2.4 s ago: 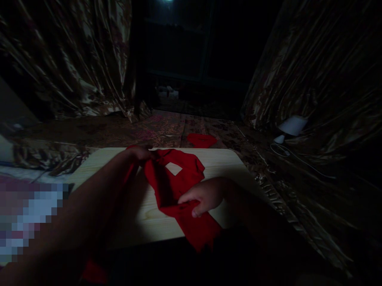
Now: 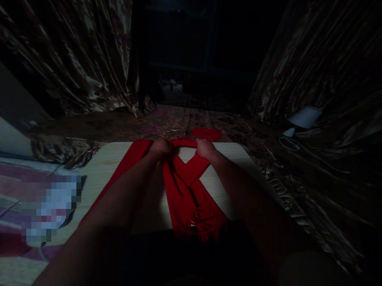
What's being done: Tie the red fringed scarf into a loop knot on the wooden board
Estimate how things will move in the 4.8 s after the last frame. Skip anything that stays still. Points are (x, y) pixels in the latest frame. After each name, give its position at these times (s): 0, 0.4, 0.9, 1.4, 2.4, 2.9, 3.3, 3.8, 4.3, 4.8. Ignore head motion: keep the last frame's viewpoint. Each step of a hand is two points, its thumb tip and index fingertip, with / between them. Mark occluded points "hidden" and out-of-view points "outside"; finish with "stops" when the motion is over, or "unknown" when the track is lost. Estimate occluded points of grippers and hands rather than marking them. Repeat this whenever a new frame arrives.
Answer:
red fringed scarf: (186, 179) (189, 181) (187, 178) (191, 175) (188, 169) (188, 170) (190, 168) (186, 171) (186, 176) (183, 174)
right hand: (199, 149)/(196, 145) (195, 154)/(193, 151) (194, 189)/(191, 188) (180, 191)/(179, 179) (184, 187)/(185, 181) (186, 180)/(181, 166) unknown

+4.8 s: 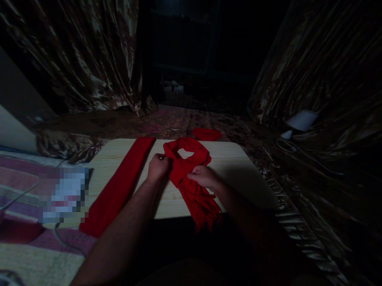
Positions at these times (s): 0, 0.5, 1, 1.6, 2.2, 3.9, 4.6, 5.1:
left hand: (170, 158)/(165, 156) (184, 190)/(181, 184) (185, 183)/(185, 177) (192, 189)/(189, 180) (199, 201)/(199, 190) (183, 146)/(178, 139) (180, 142)/(177, 145) (181, 146)/(180, 144)

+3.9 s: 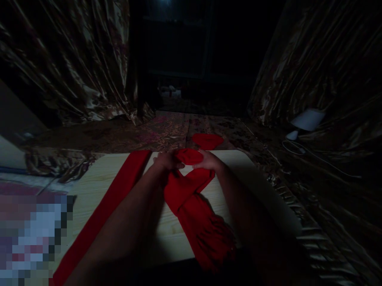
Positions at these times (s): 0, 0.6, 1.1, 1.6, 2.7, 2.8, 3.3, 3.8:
red fringed scarf: (186, 193) (187, 193) (188, 194) (192, 189) (201, 174) (201, 206) (194, 193) (194, 190)
left hand: (181, 160)/(176, 152) (178, 155)/(175, 158) (180, 159)/(178, 156) (180, 157)/(176, 157) (174, 161)/(170, 161) (176, 159)/(171, 153) (184, 157)/(185, 149) (179, 151)/(177, 153)
right hand: (192, 168)/(196, 152) (197, 156)/(193, 155) (199, 158)/(196, 158) (200, 159)/(199, 155) (175, 202)/(173, 198) (175, 183)/(174, 180) (192, 158)/(192, 156) (197, 150)/(196, 149)

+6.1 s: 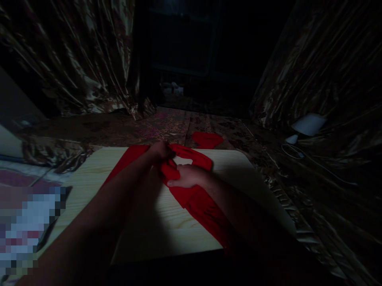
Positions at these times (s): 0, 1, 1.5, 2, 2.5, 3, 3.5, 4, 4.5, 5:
red fringed scarf: (188, 194) (190, 186) (189, 183) stops
left hand: (173, 153)/(169, 150) (167, 175)/(165, 163) (169, 168)/(169, 157) (163, 168)/(162, 159) (164, 169)/(164, 164) (164, 170)/(166, 160) (170, 171)/(171, 161) (169, 174)/(175, 165) (170, 175)/(173, 172) (170, 175)/(171, 174)

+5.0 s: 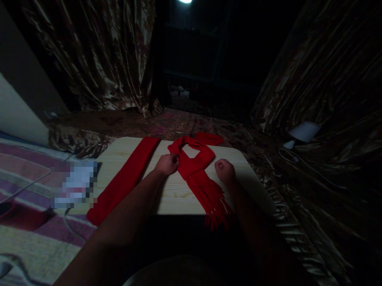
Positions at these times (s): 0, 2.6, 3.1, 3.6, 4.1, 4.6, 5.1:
red fringed scarf: (193, 168) (201, 162) (206, 161) (208, 164) (205, 163) (193, 152) (192, 171)
left hand: (178, 162)/(178, 162) (183, 164)/(182, 155) (176, 159)/(176, 157) (184, 165)/(182, 156) (183, 164)/(181, 163) (162, 149)/(166, 146) (177, 158)/(181, 172)

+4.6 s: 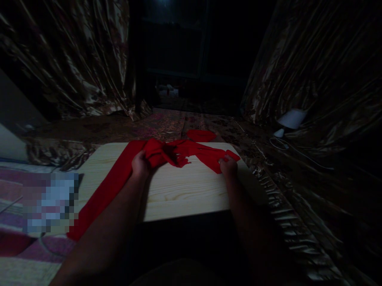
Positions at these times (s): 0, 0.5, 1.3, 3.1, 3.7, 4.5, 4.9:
red fringed scarf: (182, 151) (182, 171) (183, 177) (185, 195) (179, 196) (175, 193) (175, 194)
left hand: (147, 151)/(153, 148) (164, 160)/(169, 173) (175, 164)/(175, 164) (170, 165)/(174, 156) (170, 158)/(164, 162) (156, 153)/(157, 156) (158, 157)/(156, 157)
right hand: (221, 159)/(222, 156) (221, 160)/(223, 155) (214, 158)/(215, 160) (201, 156)/(198, 152) (230, 157)/(231, 156) (217, 156)/(219, 148) (211, 154)/(219, 154)

